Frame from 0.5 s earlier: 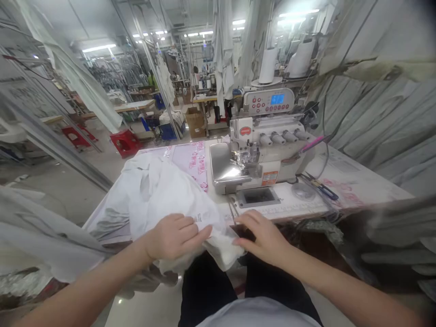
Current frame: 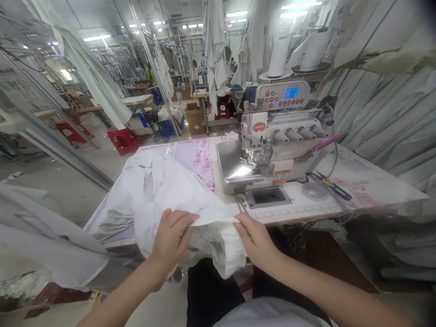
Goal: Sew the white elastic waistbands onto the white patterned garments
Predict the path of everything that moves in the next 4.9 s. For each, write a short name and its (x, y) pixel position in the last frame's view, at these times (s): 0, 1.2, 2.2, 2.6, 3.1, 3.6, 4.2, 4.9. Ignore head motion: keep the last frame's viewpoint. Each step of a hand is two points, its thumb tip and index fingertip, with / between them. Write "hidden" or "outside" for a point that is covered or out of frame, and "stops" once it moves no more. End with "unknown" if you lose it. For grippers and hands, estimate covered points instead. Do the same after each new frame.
white patterned garment with elastic waistband: (167, 200) (199, 193) (200, 178) (202, 182) (204, 210) (204, 227) (201, 217) (207, 206)
left hand: (192, 223)/(200, 219) (246, 152)/(246, 149) (250, 171)/(250, 164) (250, 185)/(248, 170) (271, 273)/(267, 278) outside (214, 205)/(212, 209) (212, 189)/(211, 196)
right hand: (235, 224)/(237, 235) (259, 186)/(254, 196) (258, 188)/(262, 201) (258, 179)/(262, 192) (262, 207)/(266, 212) (272, 321)/(266, 322) (277, 320)/outside (265, 281)/(278, 289)

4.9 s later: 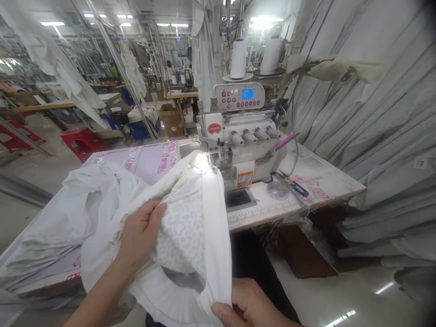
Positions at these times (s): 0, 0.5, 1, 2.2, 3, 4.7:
white patterned garment with elastic waistband: (153, 227) (155, 223) (149, 208) (145, 234) (149, 222) (150, 221)
left hand: (163, 204)/(165, 211) (163, 188)/(164, 195) (165, 150)/(165, 155) (213, 325)/outside (163, 195)/(158, 207) unknown
right hand: (217, 310)/(231, 317) (216, 268)/(226, 280) (210, 212)/(214, 223) outside (215, 277)/(225, 293) (213, 315)/(217, 317)

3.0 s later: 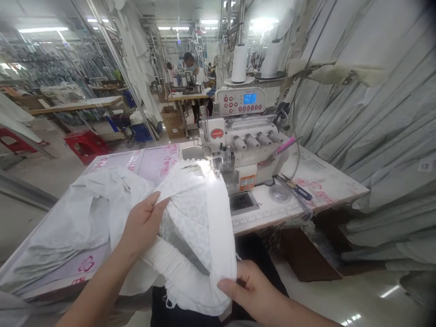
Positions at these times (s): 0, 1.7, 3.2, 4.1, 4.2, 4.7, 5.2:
white patterned garment with elastic waistband: (153, 227) (155, 226) (153, 205) (162, 238) (161, 235) (151, 232) (153, 224)
right hand: (220, 283)/(230, 299) (218, 323)/(222, 324) (216, 200)/(225, 211) outside outside outside (220, 282)/(216, 293)

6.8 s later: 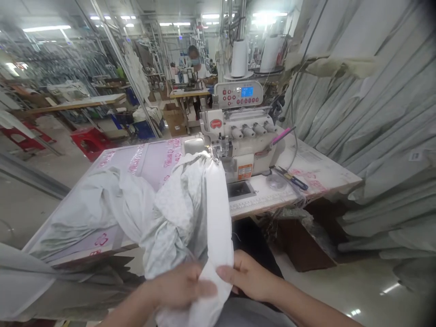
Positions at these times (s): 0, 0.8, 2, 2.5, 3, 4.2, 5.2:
white patterned garment with elastic waistband: (163, 218) (155, 198) (155, 177) (143, 182) (152, 191) (159, 211) (155, 185)
left hand: (216, 276)/(223, 277) (172, 169)/(173, 175) unknown
right hand: (220, 269)/(229, 289) (216, 226)/(228, 239) (211, 169)/(221, 177) (208, 175)/(221, 193) (209, 192)/(216, 209) (215, 245)/(220, 266) (213, 204)/(223, 222)

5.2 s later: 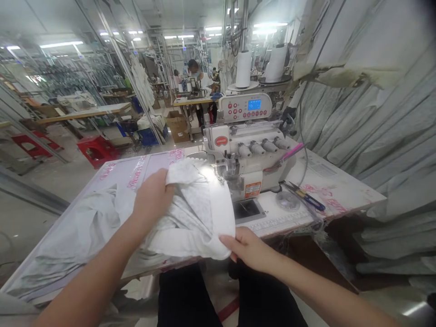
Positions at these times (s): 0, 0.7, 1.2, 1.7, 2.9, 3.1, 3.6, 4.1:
white patterned garment with elastic waistband: (153, 213) (159, 268) (167, 269) (152, 236) (147, 215) (154, 221) (150, 235) (152, 227)
right hand: (220, 237)/(232, 258) outside outside (211, 317)/(221, 319) (218, 211)/(224, 224) (218, 226)/(223, 242) (221, 291)/(234, 322) (220, 241)/(234, 265)

